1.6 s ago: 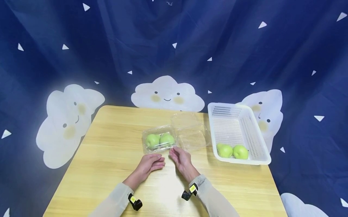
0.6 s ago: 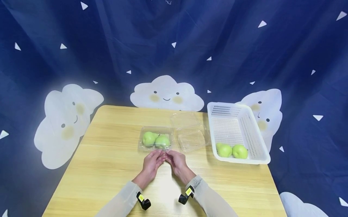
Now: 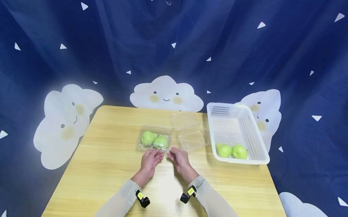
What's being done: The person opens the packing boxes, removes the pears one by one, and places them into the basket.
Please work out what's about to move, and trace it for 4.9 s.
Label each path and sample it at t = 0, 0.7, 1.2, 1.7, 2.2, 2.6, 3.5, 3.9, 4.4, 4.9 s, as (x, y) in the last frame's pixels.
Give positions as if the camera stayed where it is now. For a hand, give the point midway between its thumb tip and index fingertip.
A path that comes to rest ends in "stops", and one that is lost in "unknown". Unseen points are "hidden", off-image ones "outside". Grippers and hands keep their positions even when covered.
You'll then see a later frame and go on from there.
green pear: (148, 138) (147, 137) (148, 136) (148, 135) (149, 134) (151, 134) stops

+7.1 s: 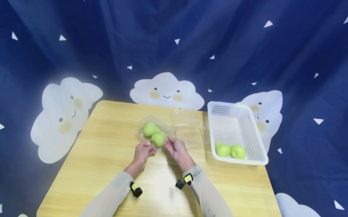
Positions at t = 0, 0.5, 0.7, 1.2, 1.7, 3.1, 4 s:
left hand: (151, 147) (153, 147) (153, 148) (155, 150) (156, 151) (139, 151) (134, 140)
right hand: (167, 137) (172, 132) (173, 131) (174, 131) (174, 133) (167, 135) (160, 137)

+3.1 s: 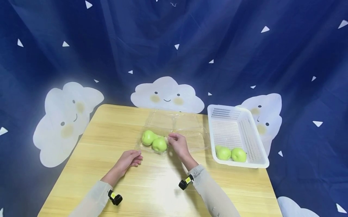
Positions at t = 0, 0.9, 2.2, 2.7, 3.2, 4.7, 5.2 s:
green pear: (159, 145) (159, 145) (158, 144) (158, 144) (159, 143) (178, 132) (191, 130)
left hand: (139, 154) (134, 143) stops
right hand: (167, 138) (161, 140) (157, 144) (157, 144) (158, 143) (178, 133) (192, 132)

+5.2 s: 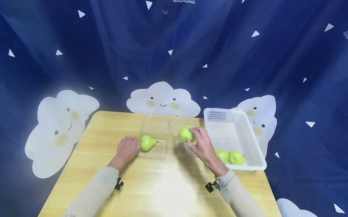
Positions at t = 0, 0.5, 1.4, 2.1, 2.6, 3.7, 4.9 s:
green pear: (187, 134) (202, 130) (225, 135) (236, 141) (238, 143) (236, 143) (231, 144)
right hand: (188, 135) (203, 132) (228, 136) (240, 141) (241, 141) (240, 142) (235, 141)

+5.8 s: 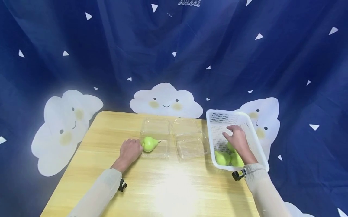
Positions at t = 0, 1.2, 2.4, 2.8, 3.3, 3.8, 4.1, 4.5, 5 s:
right hand: (226, 131) (199, 130) (171, 136) (162, 140) (157, 143) (152, 143) (149, 145) (147, 146) (145, 146)

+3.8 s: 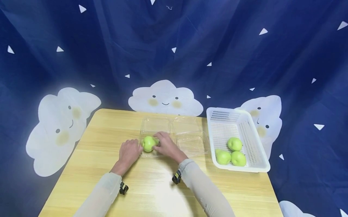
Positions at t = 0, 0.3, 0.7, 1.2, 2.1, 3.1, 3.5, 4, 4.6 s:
green pear: (149, 143) (148, 144) (147, 144) (148, 144) (149, 145) (161, 138) (172, 136) (185, 134) (199, 132)
right hand: (152, 143) (148, 144) (145, 145) (144, 146) (146, 146) (159, 139) (170, 136) (183, 133) (198, 131)

